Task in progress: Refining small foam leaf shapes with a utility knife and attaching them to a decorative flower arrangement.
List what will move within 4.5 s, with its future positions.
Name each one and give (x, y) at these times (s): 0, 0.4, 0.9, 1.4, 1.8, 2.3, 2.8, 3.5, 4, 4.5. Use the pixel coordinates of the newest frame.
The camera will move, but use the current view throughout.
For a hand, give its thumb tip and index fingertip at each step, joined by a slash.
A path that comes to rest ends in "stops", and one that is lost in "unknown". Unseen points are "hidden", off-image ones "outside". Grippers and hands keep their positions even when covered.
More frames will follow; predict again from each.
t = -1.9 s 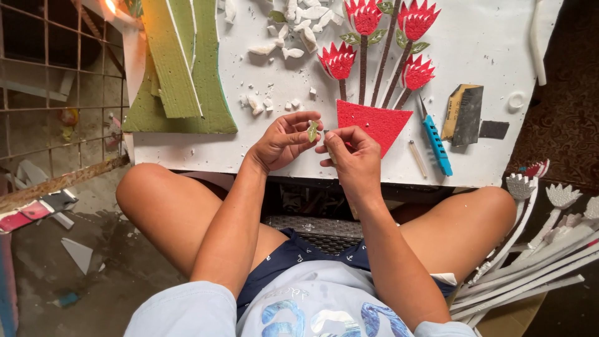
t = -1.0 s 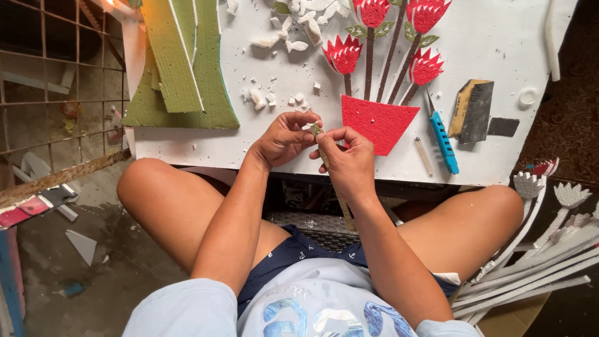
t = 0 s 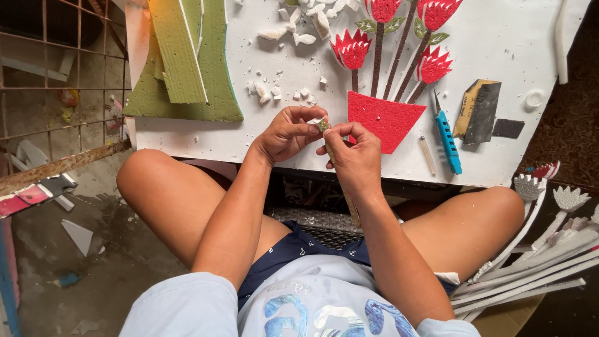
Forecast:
long tan stick tool: (343, 180) (342, 179) (342, 178) (341, 178) (341, 177) (334, 131) (336, 157) (342, 147) (344, 154) (336, 160)
right hand: (325, 129)/(326, 135) (326, 129)/(325, 134) (325, 132)/(324, 137) (326, 131)/(324, 137) (325, 129)/(324, 133) (336, 132)/(335, 134) (321, 143)/(320, 146) (328, 127)/(327, 129) (326, 137)/(326, 135) (322, 147)/(320, 149)

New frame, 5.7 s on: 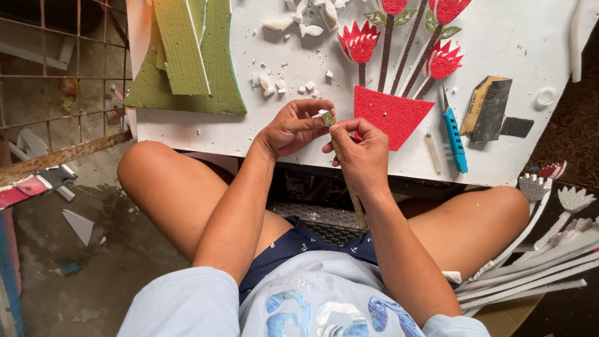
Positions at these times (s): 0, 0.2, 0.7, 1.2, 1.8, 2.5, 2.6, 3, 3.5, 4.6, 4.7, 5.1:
long tan stick tool: (347, 176) (348, 176) (347, 176) (345, 175) (343, 173) (345, 173) (345, 173) (343, 169) (335, 170) (346, 132) (346, 132) (337, 126)
right hand: (332, 126)/(332, 130) (331, 124)/(331, 128) (331, 124)/(331, 127) (329, 124)/(328, 127) (333, 123)/(331, 127) (332, 124)/(332, 130) (333, 124)/(332, 128) (332, 130)/(331, 131) (313, 158)/(314, 162) (352, 130)/(351, 133) (352, 130)/(351, 133) (339, 126)/(338, 128)

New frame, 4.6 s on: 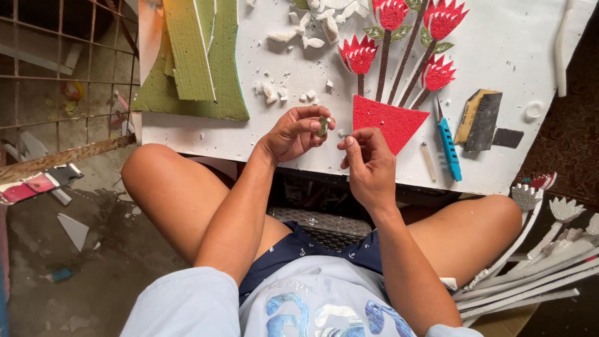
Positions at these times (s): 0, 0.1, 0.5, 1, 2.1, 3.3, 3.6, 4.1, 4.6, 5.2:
long tan stick tool: (344, 139) (345, 138) (336, 132) (335, 131) (332, 129) (332, 132) (332, 133) (331, 132) (330, 132) (342, 134)
right hand: (350, 137)/(349, 140) (351, 137)/(349, 140) (338, 133)/(337, 135) (333, 131)/(332, 133) (333, 129)/(331, 133) (333, 136)/(331, 134) (332, 135)/(330, 134) (331, 134)/(329, 135) (330, 134)/(327, 135) (344, 135)/(342, 137)

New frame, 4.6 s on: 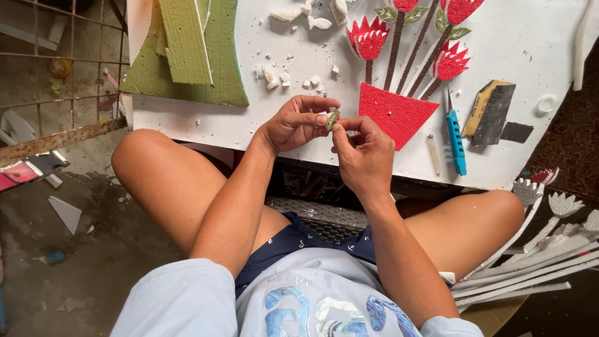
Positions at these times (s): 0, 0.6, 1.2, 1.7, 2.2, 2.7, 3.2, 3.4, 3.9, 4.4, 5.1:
long tan stick tool: (337, 123) (349, 126) hidden hidden hidden hidden hidden hidden hidden hidden hidden
left hand: (325, 120)/(338, 102) (327, 119)/(339, 99) (327, 126)/(331, 110) stops
right hand: (337, 125)/(334, 126) (352, 127)/(349, 129) (350, 121)/(348, 126) (349, 118)/(348, 120) (346, 121)/(343, 123) (345, 121)/(342, 123) (345, 123)/(341, 127) (344, 125)/(340, 128) (344, 124)/(340, 127) (343, 124)/(338, 129) (349, 121)/(345, 125)

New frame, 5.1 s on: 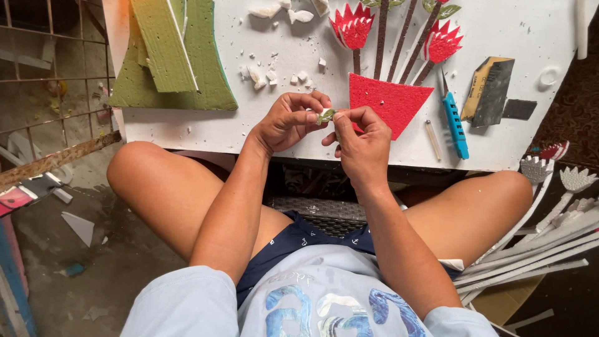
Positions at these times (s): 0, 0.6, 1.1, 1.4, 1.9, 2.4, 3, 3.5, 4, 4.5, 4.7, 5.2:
long tan stick tool: hidden hidden hidden hidden hidden hidden hidden hidden (355, 159) (360, 177) (361, 175) (427, 177)
right hand: (339, 115)/(335, 120) (338, 115)/(336, 120) (337, 114)/(333, 120) (335, 115)/(332, 120) (336, 114)/(333, 119) (335, 118)/(332, 122) (333, 114)/(331, 119) (331, 117)/(328, 120) (355, 115)/(354, 116) (320, 151)/(321, 157) (324, 144)/(324, 147) (428, 130)/(424, 132)

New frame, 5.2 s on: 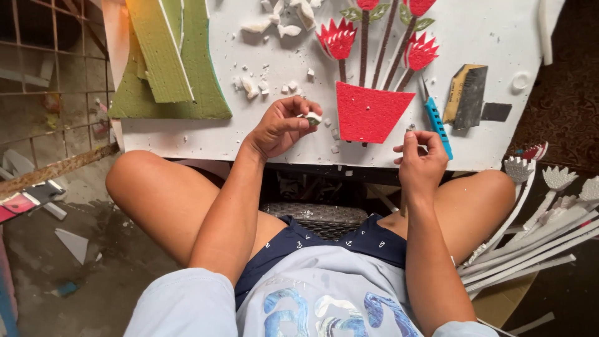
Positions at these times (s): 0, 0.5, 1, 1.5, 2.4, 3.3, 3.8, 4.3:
small green foam leaf: (314, 118) (312, 113) (312, 112) (373, 80) (309, 112) (312, 107) stops
long tan stick tool: (406, 173) (415, 156) (414, 164) stops
blue utility knife: (434, 118) (434, 118) (434, 118) (434, 118) (434, 118) (434, 127) (337, 152) (329, 149)
left hand: (308, 123)/(308, 113) (313, 115)/(311, 100) (311, 117)/(307, 97) (324, 126)/(317, 109) (297, 117)/(299, 117) (309, 117)/(304, 115) (308, 115)/(303, 114) (307, 112)/(304, 113)
right hand: (411, 135)/(408, 136) (408, 109)/(407, 108) (440, 132)/(447, 123) (382, 82)/(380, 73) (315, 106)/(309, 103) (433, 141)/(441, 131) (345, 174)/(342, 143) (337, 170)/(334, 141)

